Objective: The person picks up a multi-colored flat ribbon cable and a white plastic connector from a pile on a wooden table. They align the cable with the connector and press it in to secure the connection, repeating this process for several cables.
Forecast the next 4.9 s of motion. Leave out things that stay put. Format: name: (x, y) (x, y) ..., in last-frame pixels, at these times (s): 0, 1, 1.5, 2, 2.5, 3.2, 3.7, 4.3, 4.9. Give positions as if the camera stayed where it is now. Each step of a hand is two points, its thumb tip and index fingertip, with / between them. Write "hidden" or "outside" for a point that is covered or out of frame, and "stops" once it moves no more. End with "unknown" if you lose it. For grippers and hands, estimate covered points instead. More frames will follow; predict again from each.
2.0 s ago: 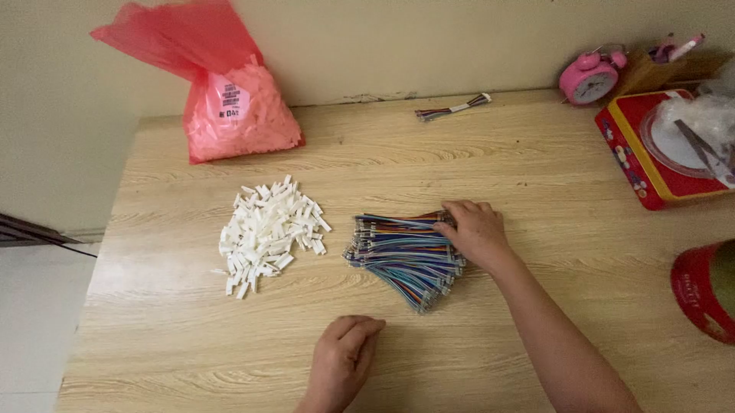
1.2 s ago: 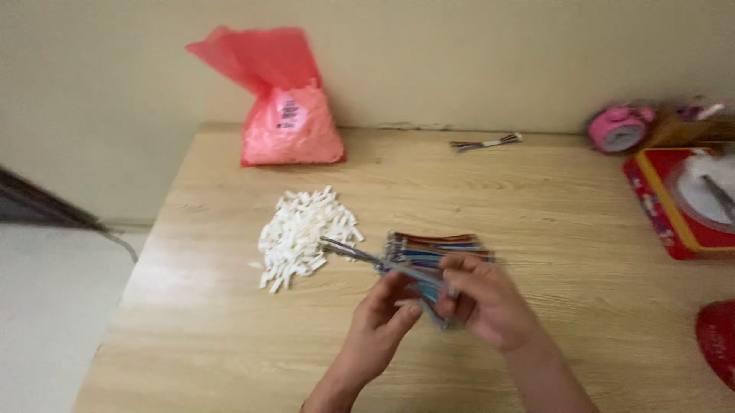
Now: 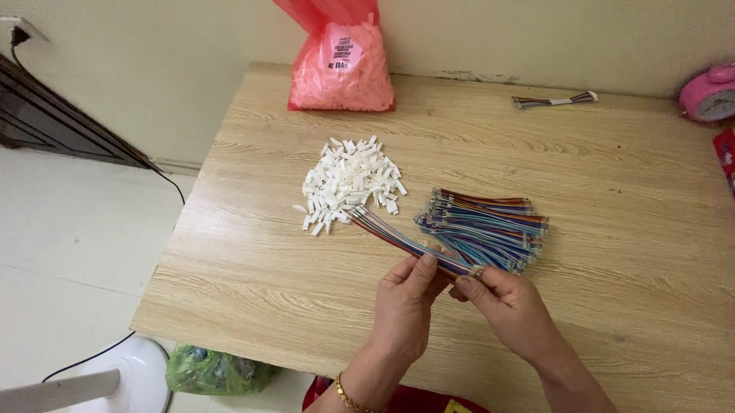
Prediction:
multi-colored ribbon cable: (411, 244) (418, 246) (435, 256) (455, 271) (446, 274) (438, 270) (445, 279) (444, 278) (444, 265)
left hand: (431, 256)/(443, 255) (425, 253)/(435, 253) (401, 242)/(412, 246) (404, 246)/(416, 245) (435, 267)/(439, 274) (434, 276)/(440, 279) (432, 275)/(444, 276) (439, 276)/(445, 277) (436, 256)/(441, 258)
right hand: (465, 283)/(453, 282) (469, 287)/(461, 287) (487, 292)/(482, 298) (507, 298)/(500, 307) (455, 285)/(455, 275) (449, 280)/(443, 266) (450, 285)/(444, 291) (448, 288)/(438, 291) (449, 274)/(439, 275)

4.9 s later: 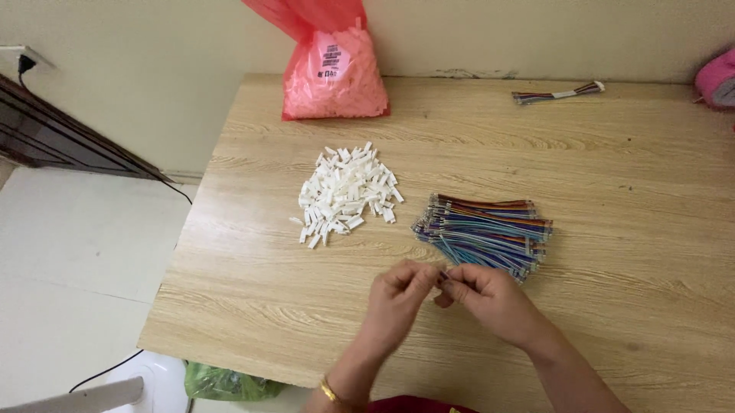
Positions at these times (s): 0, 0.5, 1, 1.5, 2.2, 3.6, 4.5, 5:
multi-colored ribbon cable: (442, 278) (465, 262) (463, 270) (448, 290) (443, 296) (448, 297) stops
white plastic connector: hidden hidden (400, 231) (417, 277) (428, 287) (433, 286) stops
left hand: (431, 270)/(438, 271) (380, 223)/(393, 211) (399, 238)/(396, 231) (407, 277)/(415, 262) (418, 283)/(431, 270) (424, 283)/(437, 270) stops
right hand: (448, 286)/(439, 287) (466, 268)/(462, 277) (465, 276)/(462, 288) (454, 296)/(449, 306) (448, 303)/(450, 313) (449, 302)/(458, 316) (454, 309)/(460, 317) (458, 304)/(461, 315)

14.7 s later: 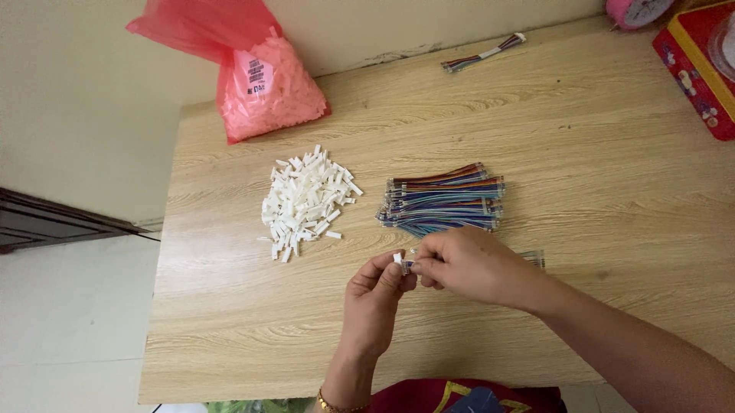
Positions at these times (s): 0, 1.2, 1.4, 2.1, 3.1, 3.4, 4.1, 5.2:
multi-colored ribbon cable: (410, 265) (411, 265) (416, 265) (482, 250) (433, 266) (428, 269) (444, 264) (482, 274)
white plastic connector: (399, 260) (399, 258) (403, 258) (462, 243) (421, 259) (416, 262) (432, 256) (454, 261)
left hand: (396, 267)/(403, 257) (395, 265)/(403, 255) (401, 265)/(407, 255) (463, 248)/(470, 242) (417, 268)/(425, 255) (411, 267)/(421, 256) (426, 261)/(434, 249) (449, 266)/(456, 255)
right hand: (409, 270)/(426, 277) (414, 268)/(421, 267) (418, 265)/(425, 273) (487, 252)/(493, 261) (432, 282)/(455, 291) (432, 277)/(451, 288) (445, 271)/(460, 282) (499, 276)/(491, 259)

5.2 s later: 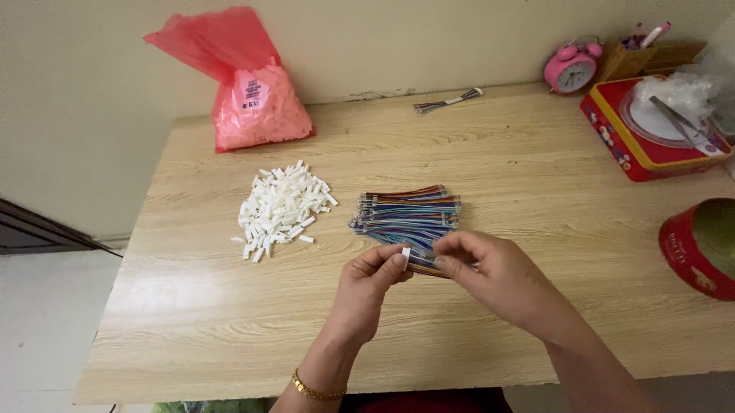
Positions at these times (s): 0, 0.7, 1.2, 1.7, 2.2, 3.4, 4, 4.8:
multi-colored ribbon cable: (427, 264) (424, 270) (421, 274) (417, 284) (436, 280) (423, 265) (426, 278) (434, 281)
white plastic connector: (405, 256) (410, 263) (409, 268) (408, 281) (401, 276) (386, 267) (392, 271) (397, 268)
left hand: (401, 259)/(408, 252) (404, 266)/(413, 259) (406, 274)/(412, 263) (406, 290)/(411, 282) (397, 278)/(405, 274) (381, 267)/(389, 268) (386, 270)/(399, 283) (391, 269)/(405, 276)
right hand: (440, 259)/(436, 248) (424, 279)/(427, 291) (416, 284)/(428, 289) (412, 291)/(418, 290) (417, 282)/(421, 288) (418, 275)/(419, 259) (424, 269)/(423, 255) (423, 283)/(431, 280)

